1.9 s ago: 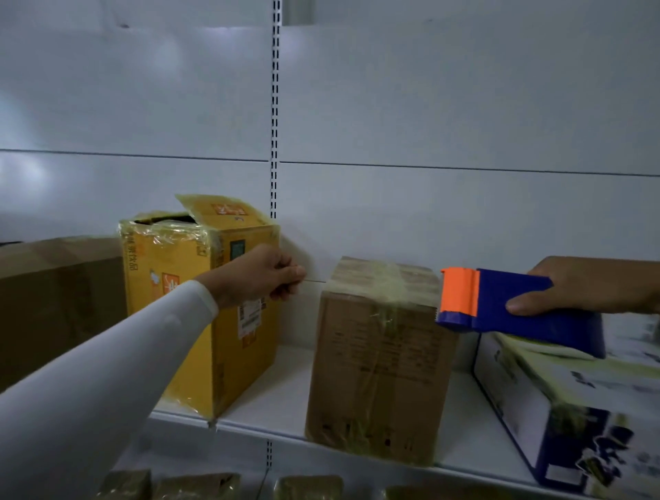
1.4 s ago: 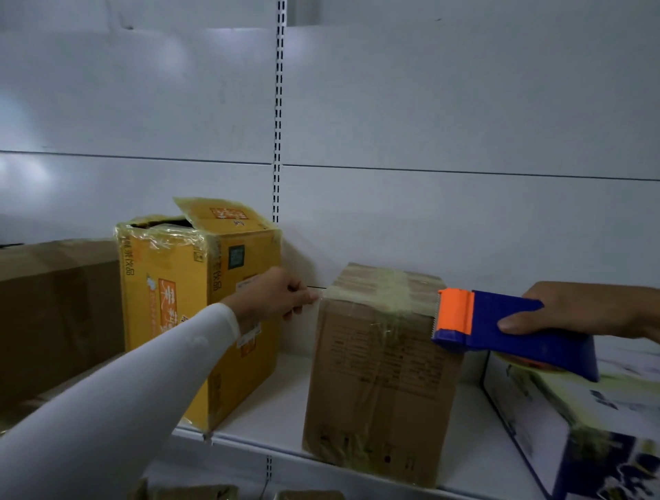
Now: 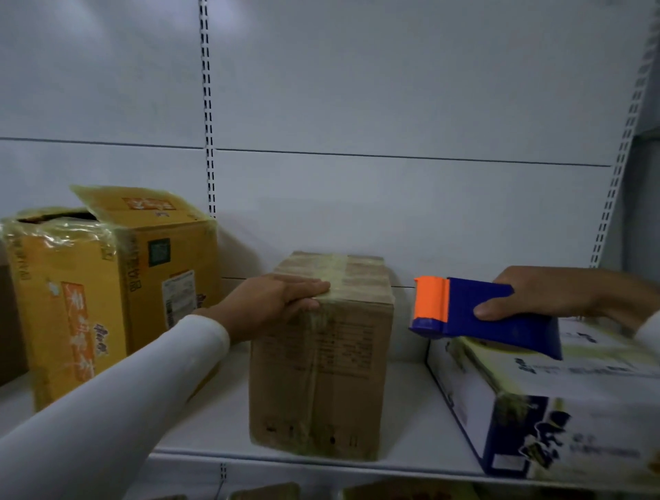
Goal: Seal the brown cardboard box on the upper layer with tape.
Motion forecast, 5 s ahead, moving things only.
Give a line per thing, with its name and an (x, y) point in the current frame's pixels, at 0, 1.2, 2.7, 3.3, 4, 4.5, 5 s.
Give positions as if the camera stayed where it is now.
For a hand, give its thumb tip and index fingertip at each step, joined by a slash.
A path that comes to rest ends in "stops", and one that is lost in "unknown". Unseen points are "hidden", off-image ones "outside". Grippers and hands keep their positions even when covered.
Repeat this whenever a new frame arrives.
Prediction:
blue and orange tape dispenser: (483, 312) (492, 327) (478, 320) (460, 334) (431, 373) (386, 402) (374, 409)
left hand: (319, 299)/(332, 278) (393, 305)/(384, 300) (262, 309)/(281, 283) (340, 319)/(336, 300) (284, 312)/(296, 299) (300, 357)/(315, 329) (300, 376)/(307, 379)
right hand: (470, 307)/(489, 325) (468, 323)/(502, 334) (469, 318)/(495, 336) (456, 332)/(475, 345) (431, 376)/(436, 377) (391, 411)/(399, 403) (376, 417)/(379, 408)

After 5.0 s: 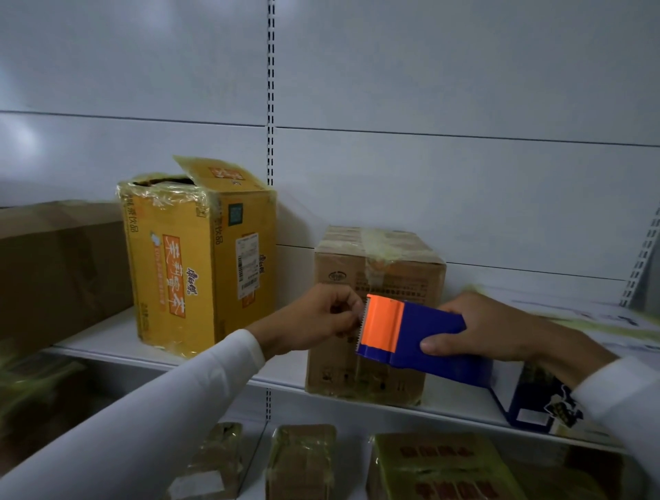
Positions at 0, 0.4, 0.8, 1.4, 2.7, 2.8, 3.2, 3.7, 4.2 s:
blue and orange tape dispenser: (421, 338) (415, 329) (446, 278) (468, 261) (457, 271) (478, 274) (512, 281) (523, 290) (498, 290)
left hand: (356, 315)/(362, 319) (355, 308)/(366, 308) (299, 245)/(303, 253) (308, 251)/(308, 260) (369, 263)/(379, 246) (369, 262)/(378, 245) (394, 264)/(373, 254) (432, 272)/(431, 258) (440, 266)/(433, 259)
right hand: (424, 341)/(424, 341) (419, 334)/(419, 333) (436, 278)/(462, 288) (457, 258)/(483, 270) (453, 268)/(469, 281) (474, 272)/(493, 283) (504, 278)/(528, 292) (517, 289)/(535, 302) (479, 288)/(518, 282)

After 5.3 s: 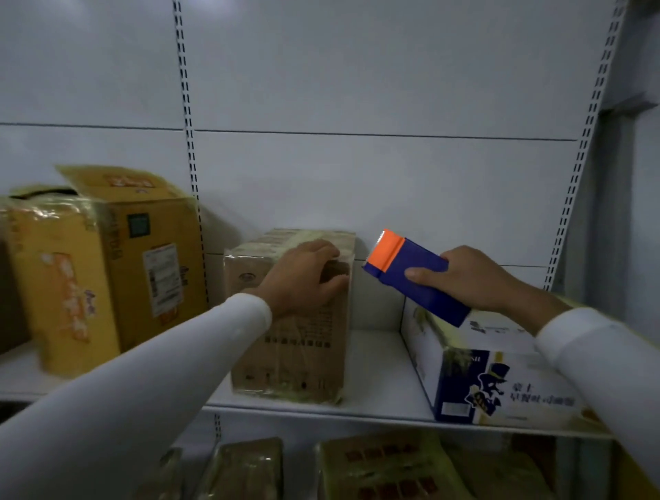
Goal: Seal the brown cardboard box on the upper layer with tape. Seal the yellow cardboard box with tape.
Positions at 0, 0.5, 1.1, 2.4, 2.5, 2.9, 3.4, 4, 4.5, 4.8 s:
blue and orange tape dispenser: (417, 275) (263, 252) (150, 240) outside outside outside outside outside outside outside
yellow cardboard box: (106, 273) (106, 273) (96, 292) (94, 306) (97, 305) (60, 300) (38, 300) stops
left hand: (346, 277)/(337, 254) (175, 302)/(187, 272) (57, 210)/(66, 180) outside outside outside outside outside outside outside
right hand: (404, 271)/(440, 290) (243, 247)/(295, 266) (133, 234)/(171, 252) outside/(26, 281) outside/(15, 295) outside/(13, 319) outside/(10, 348) outside/(4, 377) outside/(26, 382) outside/(24, 364)

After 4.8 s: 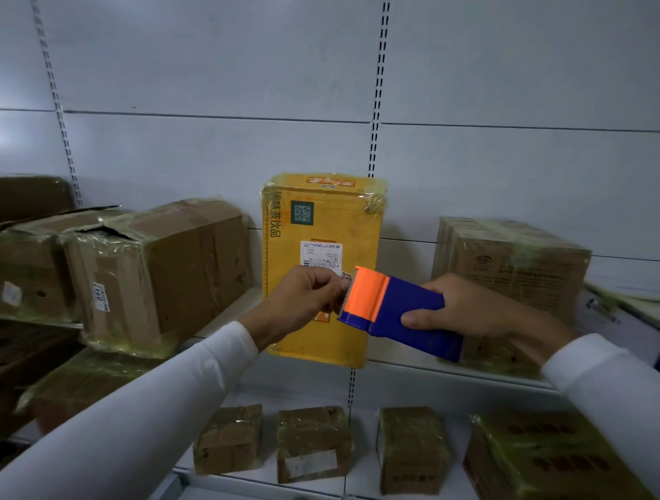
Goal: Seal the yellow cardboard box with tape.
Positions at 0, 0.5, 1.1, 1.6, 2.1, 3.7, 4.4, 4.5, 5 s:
blue and orange tape dispenser: (400, 310) (467, 284) (408, 172) (424, 157) hidden hidden (408, 182) (411, 182) (441, 178)
left hand: (345, 282)/(349, 299) (310, 240)/(314, 256) (259, 136)/(256, 155) (271, 140)/(265, 157) unknown
right hand: (401, 314)/(406, 317) (462, 284)/(470, 294) (401, 165)/(417, 179) (411, 150)/(429, 168) unknown

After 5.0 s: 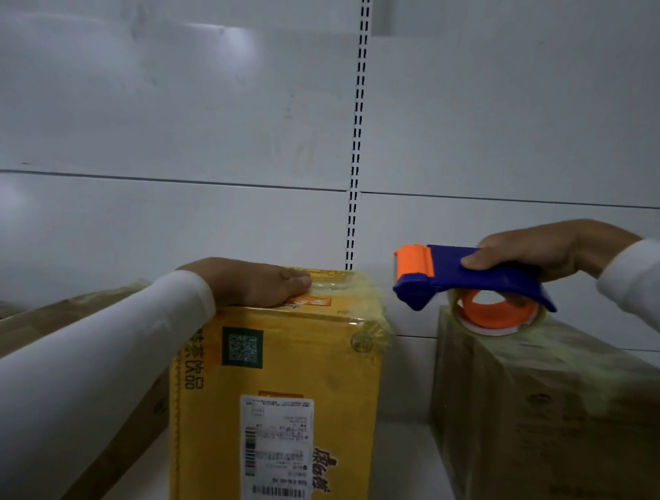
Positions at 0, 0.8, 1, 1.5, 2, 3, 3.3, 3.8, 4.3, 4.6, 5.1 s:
blue and orange tape dispenser: (473, 281) (465, 300) (456, 303) (460, 292) (448, 275) (446, 357) (473, 386) (432, 442) (330, 480) (327, 472) (414, 344)
yellow cardboard box: (276, 392) (276, 392) (276, 392) (276, 392) (290, 388) (265, 446) (281, 446) (289, 449) stops
left hand: (314, 276)/(315, 277) (381, 276)/(374, 290) (382, 280)/(371, 303) (378, 278)/(369, 302) (392, 290)/(364, 300) (296, 305)/(312, 283) (307, 305)/(320, 277) (273, 370)/(283, 343) (230, 422)/(269, 397) (235, 430)/(262, 427) (149, 293)/(163, 290)
right hand: (468, 273)/(467, 295) (449, 292)/(464, 311) (438, 294)/(453, 310) (439, 286)/(474, 301) (443, 272)/(451, 289) (447, 376)/(456, 366) (490, 416)/(472, 382) (447, 495)/(433, 437) outside/(344, 468) outside/(342, 457) (421, 352)/(421, 340)

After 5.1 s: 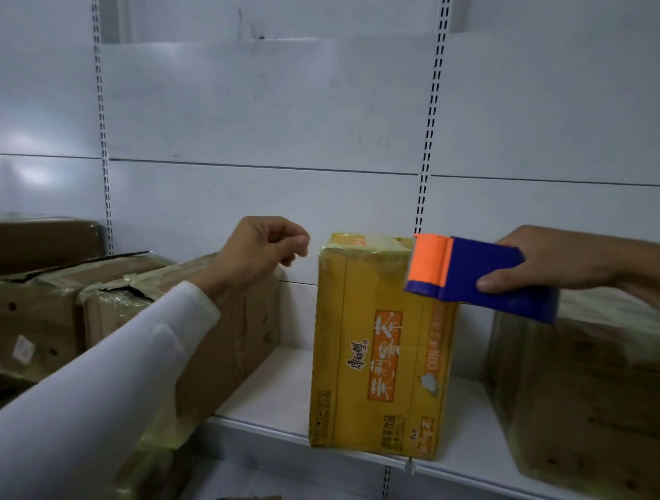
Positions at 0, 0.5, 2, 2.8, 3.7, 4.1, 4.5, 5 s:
blue and orange tape dispenser: (477, 275) (497, 254) (542, 277) (557, 281) (547, 288) (546, 283) (542, 281) (509, 296)
yellow cardboard box: (383, 345) (383, 345) (383, 345) (383, 345) (377, 341) (394, 343) (354, 343) (343, 346)
left hand: (303, 239)/(309, 238) (303, 241)/(310, 241) (364, 250)/(363, 250) (446, 261)/(442, 256) (467, 276)/(441, 253) (429, 265)/(434, 253) (311, 258)/(328, 244) (388, 270)/(372, 251)
right hand: (483, 275)/(482, 277) (494, 253)/(498, 258) (537, 281)/(544, 288) (556, 281)/(557, 288) (521, 290)/(570, 286) (530, 288)/(560, 289) (546, 290)/(549, 293) (517, 303)/(516, 303)

